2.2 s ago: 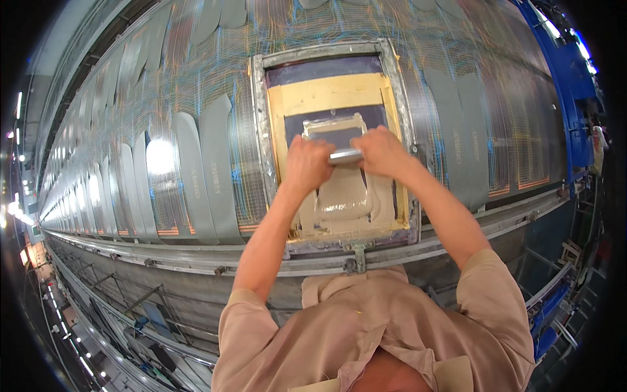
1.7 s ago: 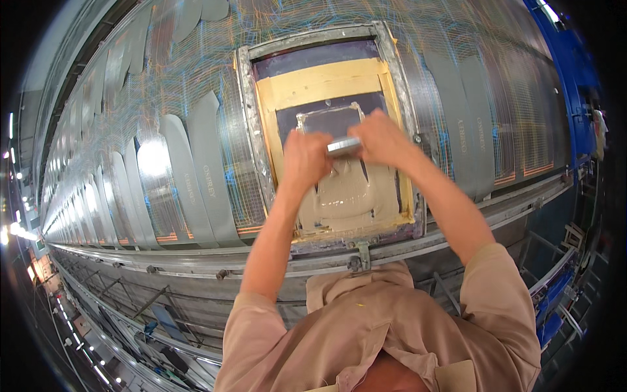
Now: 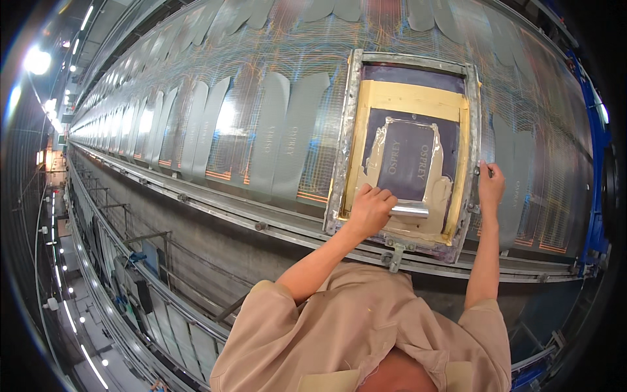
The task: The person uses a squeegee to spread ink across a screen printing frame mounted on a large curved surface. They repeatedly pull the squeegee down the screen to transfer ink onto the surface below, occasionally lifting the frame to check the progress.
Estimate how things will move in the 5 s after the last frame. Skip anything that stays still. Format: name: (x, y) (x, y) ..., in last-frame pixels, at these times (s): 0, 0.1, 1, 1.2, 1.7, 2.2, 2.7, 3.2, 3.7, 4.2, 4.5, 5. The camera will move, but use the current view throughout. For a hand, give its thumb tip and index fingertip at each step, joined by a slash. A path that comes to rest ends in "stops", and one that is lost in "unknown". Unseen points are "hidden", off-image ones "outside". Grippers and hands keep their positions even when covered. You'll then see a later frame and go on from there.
squeegee with metal handle: (404, 209) (400, 209) (282, 175) (291, 127) (289, 149) (297, 110) (287, 163) (296, 110) (288, 149) (283, 182) (260, 173) (197, 182)
metal screen printing frame: (407, 157) (404, 156) (306, 136) (297, 132) (297, 132) (297, 132) (297, 132) (297, 132) (297, 132) (310, 136) (286, 128) (221, 123)
left hand: (387, 209)/(390, 205) (381, 209)/(388, 204) (267, 175)/(273, 168) (279, 131)/(280, 124) (278, 152)/(278, 147) (285, 117)/(285, 109) (275, 162)/(276, 156) (285, 117)/(283, 110) (278, 151)/(276, 145) (268, 180)/(271, 174) (245, 174)/(247, 168) (189, 181)/(191, 176)
right hand: (482, 161)/(482, 170) (480, 159)/(480, 167) (362, 138)/(371, 144) (320, 118)/(333, 113) (301, 159)/(301, 151) (305, 119)/(309, 113) (300, 168)/(299, 161) (306, 120)/(308, 114) (299, 158)/(301, 151) (371, 138)/(378, 145) (340, 129)/(346, 137) (253, 119)/(262, 125)

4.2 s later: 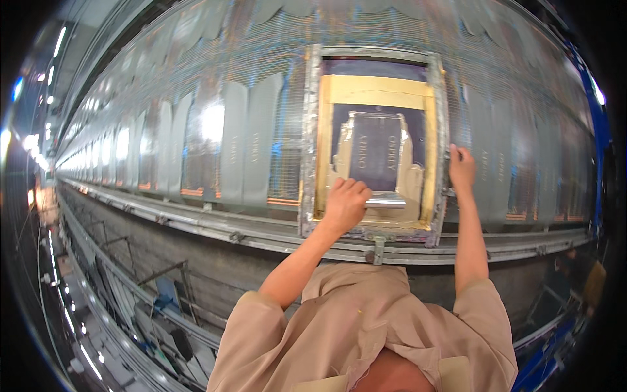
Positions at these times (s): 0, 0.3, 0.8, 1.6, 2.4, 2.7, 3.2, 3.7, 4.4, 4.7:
squeegee with metal handle: (381, 202) (354, 197) (252, 217) (257, 117) (260, 109) (257, 150) (257, 123) (260, 144) (245, 191) (185, 185)
metal screen printing frame: (377, 145) (354, 137) (263, 138) (259, 139) (259, 139) (259, 139) (259, 139) (259, 139) (268, 140) (199, 142)
left hand: (360, 202)/(367, 195) (329, 200)/(335, 192) (239, 216)/(243, 211) (249, 126)/(247, 119) (251, 118)/(248, 111) (245, 156)/(243, 151) (247, 132)/(245, 126) (249, 152)/(247, 145) (233, 193)/(234, 186) (179, 190)/(178, 184)
right hand: (453, 145)/(455, 151) (431, 139)/(432, 147) (325, 131)/(334, 137) (264, 125)/(269, 119) (269, 116)/(273, 112) (269, 158)/(269, 153) (268, 132)/(270, 126) (269, 153)/(269, 147) (328, 125)/(335, 134) (233, 135)/(241, 140)

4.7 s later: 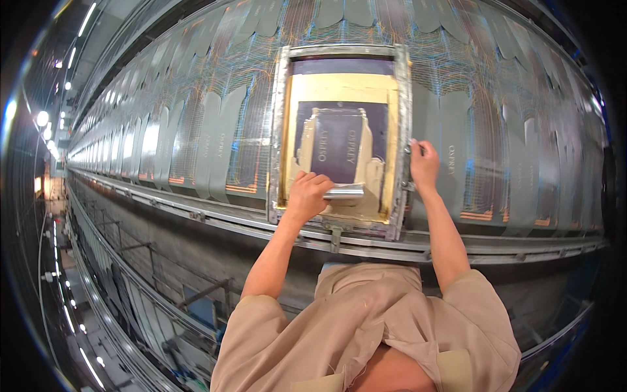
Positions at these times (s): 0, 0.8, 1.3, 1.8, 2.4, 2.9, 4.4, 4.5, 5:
squeegee with metal handle: (340, 191) (326, 129) (323, 175) (331, 107) (324, 177) (333, 111) (225, 199) (226, 198) (232, 116)
metal screen printing frame: (342, 140) (324, 137) (324, 137) (324, 137) (324, 137) (324, 137) (250, 136) (254, 138) (245, 139)
left hand: (325, 197)/(331, 189) (311, 132)/(313, 126) (311, 175)/(312, 167) (320, 117)/(318, 109) (310, 178)/(311, 170) (322, 120)/(320, 113) (215, 198)/(216, 193) (216, 197)/(218, 192) (227, 125)/(227, 118)
right hand: (416, 141)/(417, 148) (346, 120)/(357, 114) (338, 178)/(338, 169) (342, 117)/(344, 110) (337, 182)/(337, 171) (343, 120)/(344, 113) (285, 127)/(293, 133) (288, 129)/(296, 134) (230, 121)/(240, 113)

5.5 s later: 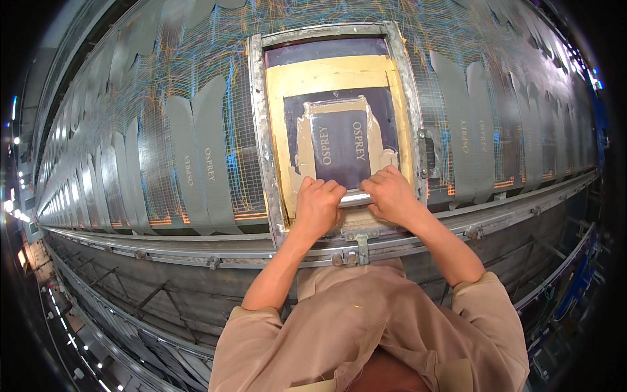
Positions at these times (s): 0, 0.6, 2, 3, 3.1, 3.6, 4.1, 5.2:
squeegee with metal handle: (355, 199) (344, 102) (356, 198) (225, 232) (226, 235) (211, 151) (222, 183) (225, 212)
metal screen printing frame: (338, 132) (338, 132) (338, 132) (225, 140) (227, 138) (222, 149) stops
left hand: (334, 199)/(340, 189) (331, 116)/(329, 107) (337, 205)/(343, 197) (213, 237)/(215, 231) (215, 239)/(217, 232) (198, 159)/(199, 150) (208, 185)/(209, 178) (214, 213)/(213, 206)
right hand: (370, 196)/(370, 188) (359, 112)/(360, 103) (391, 157)/(400, 137) (285, 130)/(294, 132) (285, 129)/(294, 131) (234, 130)/(246, 116) (239, 183)/(234, 175) (240, 212)/(237, 203)

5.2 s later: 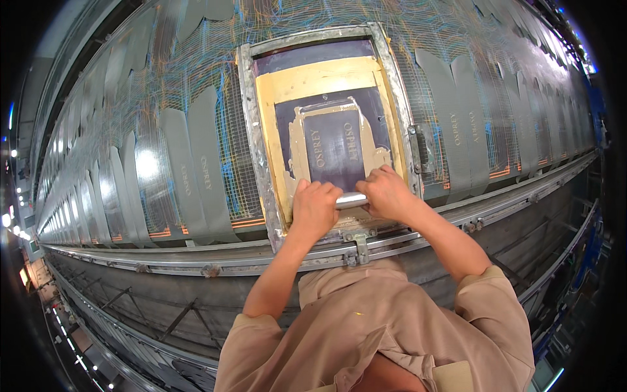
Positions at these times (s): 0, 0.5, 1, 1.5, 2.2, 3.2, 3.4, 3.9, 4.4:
squeegee with metal handle: (350, 200) (332, 102) (352, 195) (343, 201) (221, 248) (210, 197) (213, 217) (197, 133) (213, 222)
metal screen printing frame: (330, 135) (330, 135) (330, 135) (328, 135) (213, 161) (203, 165) stops
left hand: (334, 203)/(338, 194) (319, 113)/(320, 105) (333, 206)/(339, 194) (319, 211)/(325, 200) (209, 251)/(211, 242) (202, 200)/(201, 194) (204, 219)/(203, 212) (192, 147)/(188, 138) (206, 224)/(202, 219)
right hand: (366, 198)/(364, 189) (348, 110)/(347, 103) (364, 198)/(361, 178) (415, 114)/(415, 120) (269, 142)/(276, 143) (222, 196)/(220, 190) (221, 216)/(221, 210) (207, 140)/(211, 133) (223, 219)/(221, 215)

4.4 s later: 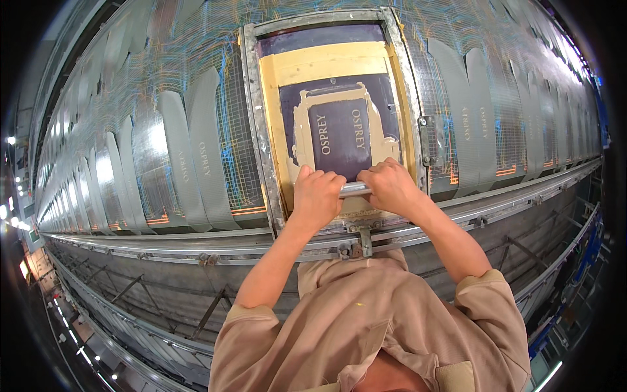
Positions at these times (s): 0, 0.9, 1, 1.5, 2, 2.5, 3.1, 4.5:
squeegee with metal handle: (354, 189) (351, 148) (354, 187) (355, 193) (215, 209) (222, 229) (201, 117) (219, 206)
metal screen printing frame: (336, 121) (336, 121) (336, 121) (336, 129) (219, 135) (223, 141) stops
left hand: (339, 193)/(339, 186) (336, 157)/(335, 149) (337, 189)/(341, 179) (332, 203)/(338, 191) (213, 214)/(212, 208) (207, 229)/(211, 222) (193, 128)/(193, 121) (207, 207)/(206, 205)
right hand: (368, 186)/(366, 180) (368, 150)/(362, 143) (368, 186)/(362, 173) (429, 110)/(430, 120) (291, 118)/(299, 122) (286, 118)/(293, 119) (212, 126)/(217, 114) (231, 207)/(227, 201)

